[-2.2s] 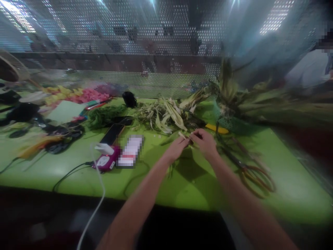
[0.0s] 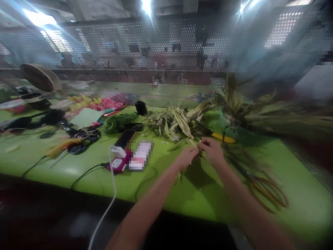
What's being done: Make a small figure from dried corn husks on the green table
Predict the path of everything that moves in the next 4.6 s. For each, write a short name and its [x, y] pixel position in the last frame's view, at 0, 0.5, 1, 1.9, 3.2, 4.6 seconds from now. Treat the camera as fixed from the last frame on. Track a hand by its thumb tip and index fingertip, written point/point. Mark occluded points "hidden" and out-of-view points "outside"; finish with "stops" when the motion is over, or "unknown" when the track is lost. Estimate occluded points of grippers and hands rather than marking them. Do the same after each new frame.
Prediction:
small tied corn husk figure: [198, 149] [190, 145] [191, 145] [189, 142] [191, 143] [193, 145]
left hand: [200, 149]/[197, 156] [191, 142]/[192, 145] [192, 144]/[192, 147] [193, 143]/[193, 144] [192, 143]/[191, 145] [193, 146]/[192, 147]
right hand: [198, 143]/[201, 146] [194, 146]/[196, 148] [194, 144]/[198, 148] [193, 149]/[193, 151] [196, 143]/[198, 146] [202, 140]/[201, 140]

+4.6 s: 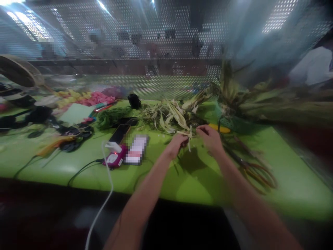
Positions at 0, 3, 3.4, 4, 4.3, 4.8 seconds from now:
right hand: [197, 130]/[196, 131] [196, 135]/[198, 138] [193, 134]/[194, 136] stops

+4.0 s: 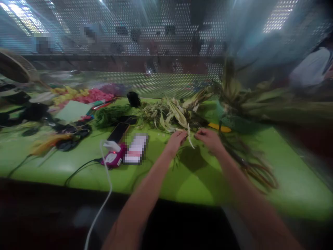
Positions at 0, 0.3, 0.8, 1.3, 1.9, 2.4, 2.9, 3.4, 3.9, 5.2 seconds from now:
left hand: [188, 132]/[186, 137] [194, 139]/[195, 140] [194, 140]/[195, 137] [193, 142]/[193, 140] [197, 140]/[194, 137] [194, 139]/[193, 136] [192, 139]/[190, 136] [190, 136]/[188, 134] [192, 138]/[191, 135] [194, 137]/[192, 135]

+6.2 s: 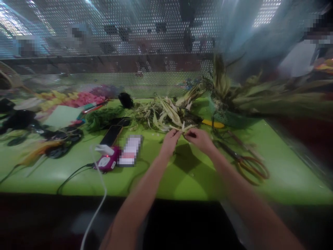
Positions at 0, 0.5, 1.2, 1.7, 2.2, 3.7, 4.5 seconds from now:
small tied corn husk figure: [182, 131] [187, 137] [188, 133] [185, 131] [186, 132] [180, 131] [179, 128]
left hand: [181, 132]/[180, 135] [190, 140]/[193, 141] [189, 136]/[188, 134] [184, 133]/[182, 134] [186, 135]/[186, 132] [172, 125]/[174, 122] [178, 130]/[176, 130]
right hand: [185, 136]/[186, 137] [187, 133]/[188, 133] [189, 131]/[192, 132] [188, 128]/[190, 132] [189, 130]/[191, 130] [189, 129]/[192, 129] [192, 126]/[195, 119]

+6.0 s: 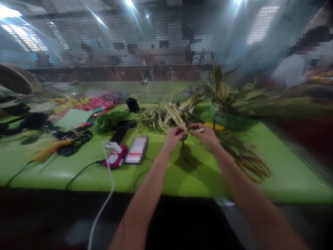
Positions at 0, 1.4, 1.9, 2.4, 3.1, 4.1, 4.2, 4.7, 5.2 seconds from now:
small tied corn husk figure: [187, 132] hidden [192, 138] [179, 137] [198, 138] [190, 148] stops
tapered pale green corn husk leaf: [171, 138] [171, 138] [171, 138] [171, 138] [171, 138] [171, 138] [174, 136] [192, 130] [194, 127]
right hand: [189, 132]/[189, 128] [155, 150]/[150, 150] [150, 156]/[141, 157] [181, 136]/[179, 132] [204, 133]/[203, 133] [206, 140]/[201, 140] [206, 139]/[199, 137] [200, 126]/[198, 128] [198, 126]/[196, 124]

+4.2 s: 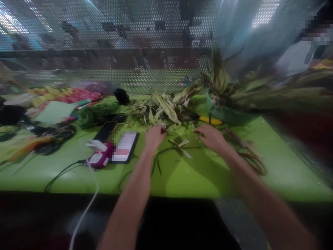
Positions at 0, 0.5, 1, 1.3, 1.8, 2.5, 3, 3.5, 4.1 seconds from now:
tapered pale green corn husk leaf: [165, 131] [183, 125] [185, 123] [190, 122] [187, 123] [185, 120] [188, 122] [185, 124] [189, 122]
left hand: [165, 133]/[164, 131] [177, 130]/[176, 129] [185, 126]/[185, 125] [186, 124]/[186, 124] [185, 125]/[186, 133] [188, 129]/[187, 130] [189, 130]/[188, 131] [188, 131]/[185, 131] [190, 131]/[189, 133]
right hand: [200, 134]/[193, 132] [193, 121]/[192, 122] [190, 121]/[189, 118] [193, 123]/[196, 121] [192, 130]/[190, 131] [189, 132]/[189, 132] [192, 131]/[193, 132] [189, 132]/[187, 132] [192, 130]/[192, 132]

